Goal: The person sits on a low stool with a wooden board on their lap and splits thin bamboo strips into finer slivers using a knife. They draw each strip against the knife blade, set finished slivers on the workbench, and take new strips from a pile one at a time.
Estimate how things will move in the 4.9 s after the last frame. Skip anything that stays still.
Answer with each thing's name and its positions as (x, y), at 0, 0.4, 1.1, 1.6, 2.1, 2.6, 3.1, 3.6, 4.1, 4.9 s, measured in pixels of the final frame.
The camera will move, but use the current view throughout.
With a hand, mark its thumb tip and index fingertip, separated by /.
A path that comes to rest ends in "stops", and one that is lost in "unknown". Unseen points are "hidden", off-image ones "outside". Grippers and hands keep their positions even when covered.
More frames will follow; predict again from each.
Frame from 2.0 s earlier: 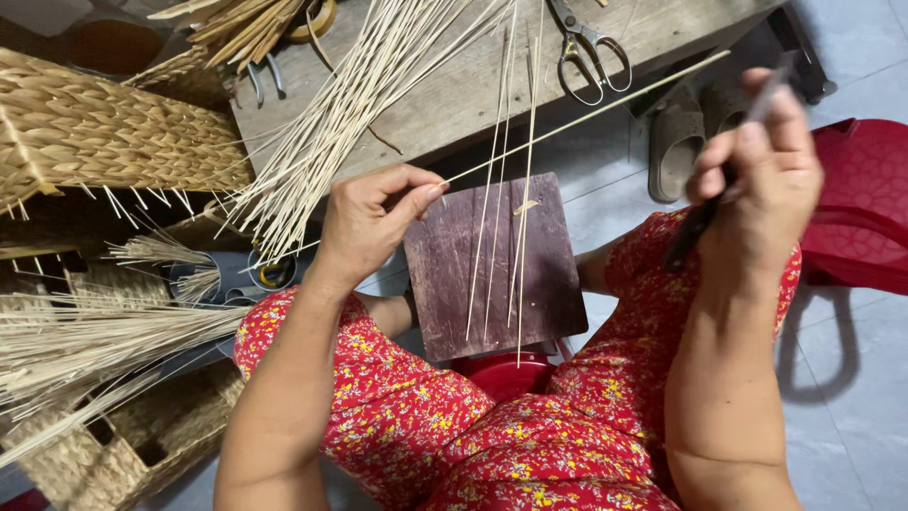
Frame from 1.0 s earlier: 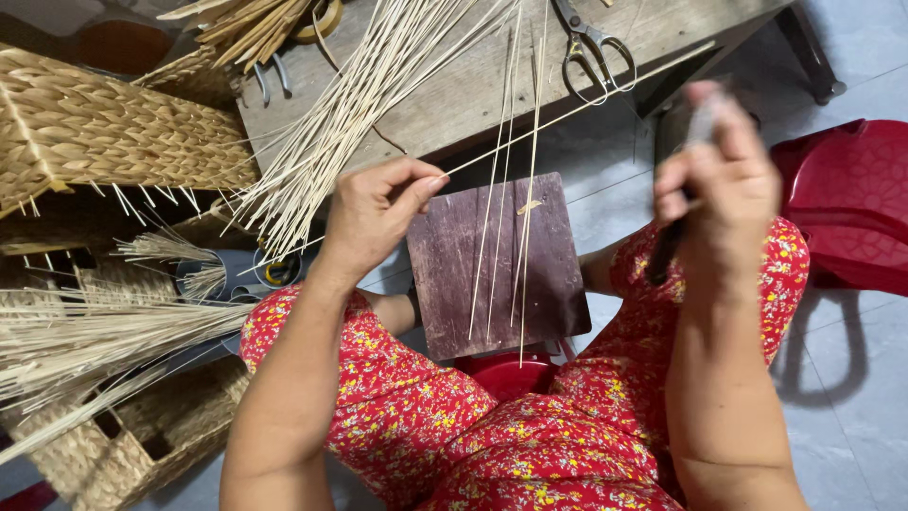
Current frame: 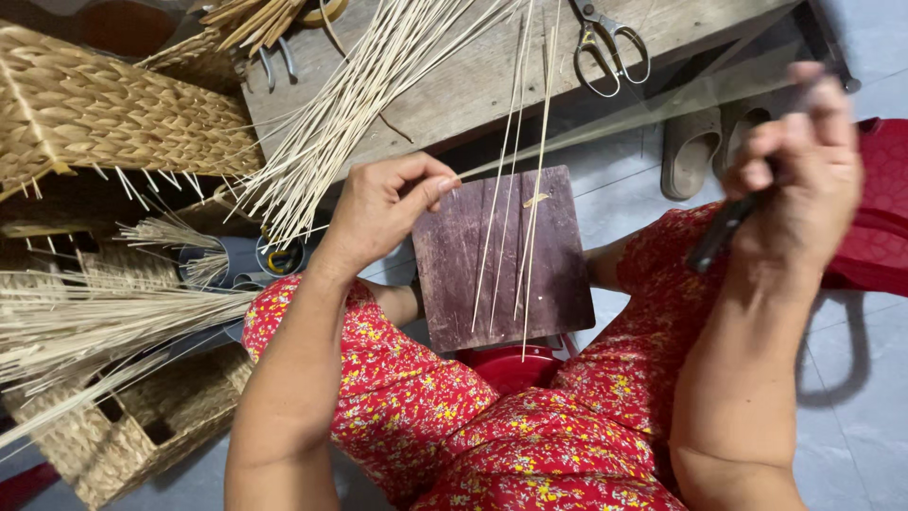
black-handled knife: (759, 177) (608, 213) (694, 176) (607, 232) (561, 211) (585, 215) (591, 204) (649, 205) (630, 189) (600, 208)
thin bamboo strip: (525, 153) (545, 151) (586, 147) (433, 179) (570, 167) (588, 156) (542, 164) (496, 156) (517, 175) (555, 172)
left hand: (448, 181)/(452, 180) (467, 154)/(483, 157) (465, 189)/(477, 195) (384, 102)/(396, 87) (477, 160)/(487, 158) (493, 174)/(491, 153) (490, 190)/(492, 190) (463, 179)/(468, 180) (470, 195)/(473, 197) (494, 190)/(498, 190)
right hand: (791, 111)/(799, 82) (600, 179)/(593, 135) (702, 129)/(701, 105) (601, 193)/(587, 171) (555, 187)/(545, 142) (579, 180)/(562, 143) (585, 175)/(572, 143) (656, 165)/(656, 116) (632, 156)/(625, 126) (593, 178)/(581, 144)

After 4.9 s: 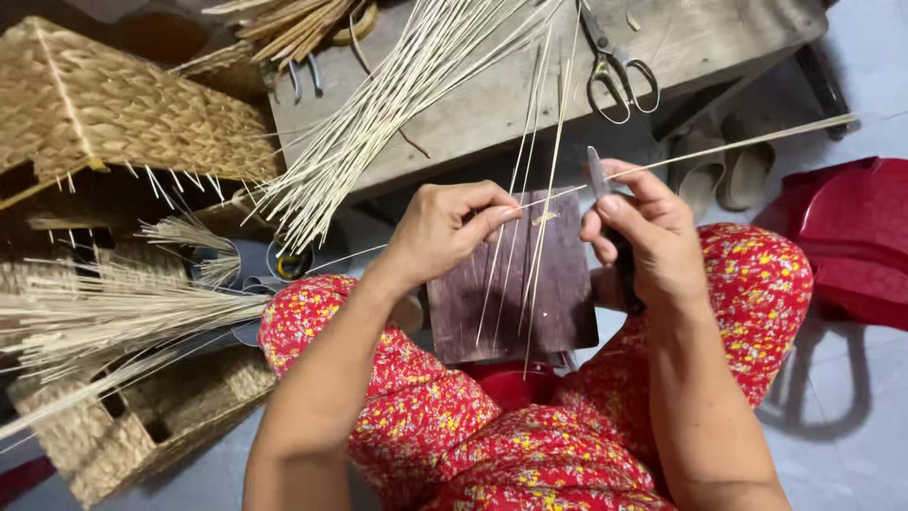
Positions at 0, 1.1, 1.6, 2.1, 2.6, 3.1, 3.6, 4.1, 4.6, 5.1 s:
black-handled knife: (611, 227) (585, 244) (576, 242) (698, 209) (585, 250) (609, 235) (668, 221) (610, 249) (665, 219) (592, 247)
thin bamboo strip: (570, 190) (562, 198) (542, 189) (527, 186) (520, 189) (536, 199) (517, 200) (526, 194) (512, 200) (540, 204)
left hand: (513, 204)/(515, 204) (508, 218)/(514, 207) (498, 208)/(503, 197) (485, 205)/(492, 198) (490, 204)/(495, 195) (496, 215)/(499, 206) (480, 212)/(484, 205) (487, 207)/(491, 201) (479, 211)/(482, 203) (502, 213)/(502, 206)
right hand: (606, 198)/(595, 166) (577, 222)/(564, 188) (567, 231)/(596, 158) (704, 172)/(747, 126) (572, 229)/(573, 180) (605, 208)/(603, 171) (676, 184)/(680, 152) (604, 219)/(604, 169) (674, 184)/(671, 155) (585, 222)/(578, 183)

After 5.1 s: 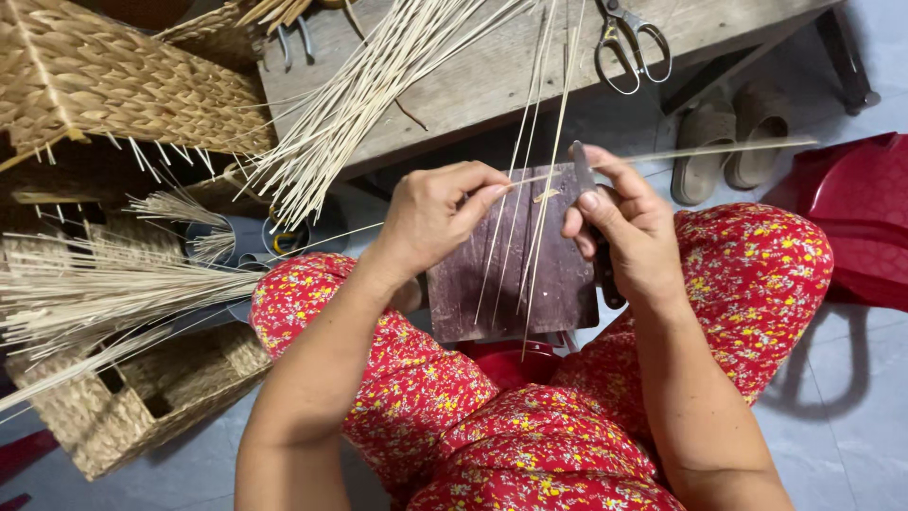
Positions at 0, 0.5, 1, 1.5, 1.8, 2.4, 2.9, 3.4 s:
black-handled knife: (596, 224) (721, 185) (598, 220) (775, 182) (607, 230) (687, 195) (616, 228) (716, 189)
thin bamboo strip: (542, 177) (510, 171) (546, 174) (489, 163) (525, 161) (507, 185) (522, 184) (496, 185)
left hand: (502, 187)/(501, 179) (474, 181)/(474, 173) (503, 188)/(502, 181) (470, 174)/(469, 166) (493, 179)/(497, 173) (486, 195)/(491, 193) (499, 193)/(503, 192) (475, 191)/(481, 190)
right hand: (589, 197)/(583, 156) (740, 142)/(744, 117) (592, 191)/(584, 153) (798, 140)/(813, 104) (601, 198)/(595, 151) (694, 157)/(694, 119) (607, 199)/(604, 149) (734, 149)/(737, 114)

